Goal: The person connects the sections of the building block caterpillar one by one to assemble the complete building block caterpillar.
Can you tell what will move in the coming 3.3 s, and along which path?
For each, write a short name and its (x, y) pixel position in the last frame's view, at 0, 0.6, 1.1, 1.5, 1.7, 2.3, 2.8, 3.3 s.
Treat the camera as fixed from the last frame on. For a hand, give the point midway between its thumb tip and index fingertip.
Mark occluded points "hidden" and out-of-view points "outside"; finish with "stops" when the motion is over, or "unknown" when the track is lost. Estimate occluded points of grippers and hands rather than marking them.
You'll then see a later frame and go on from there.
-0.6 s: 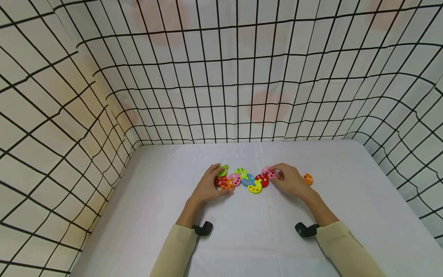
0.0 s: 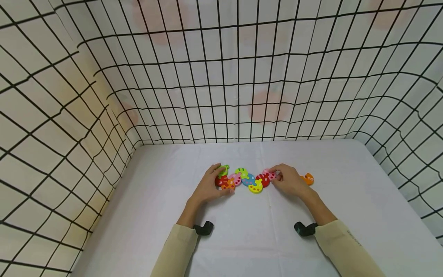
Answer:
orange caterpillar tail block: (309, 179) (307, 179) (306, 179) (306, 179) (307, 180) (298, 180) (284, 178) (279, 179)
right hand: (273, 176) (285, 173) (303, 176) (308, 179) (309, 179) (300, 180) (287, 178) (282, 179)

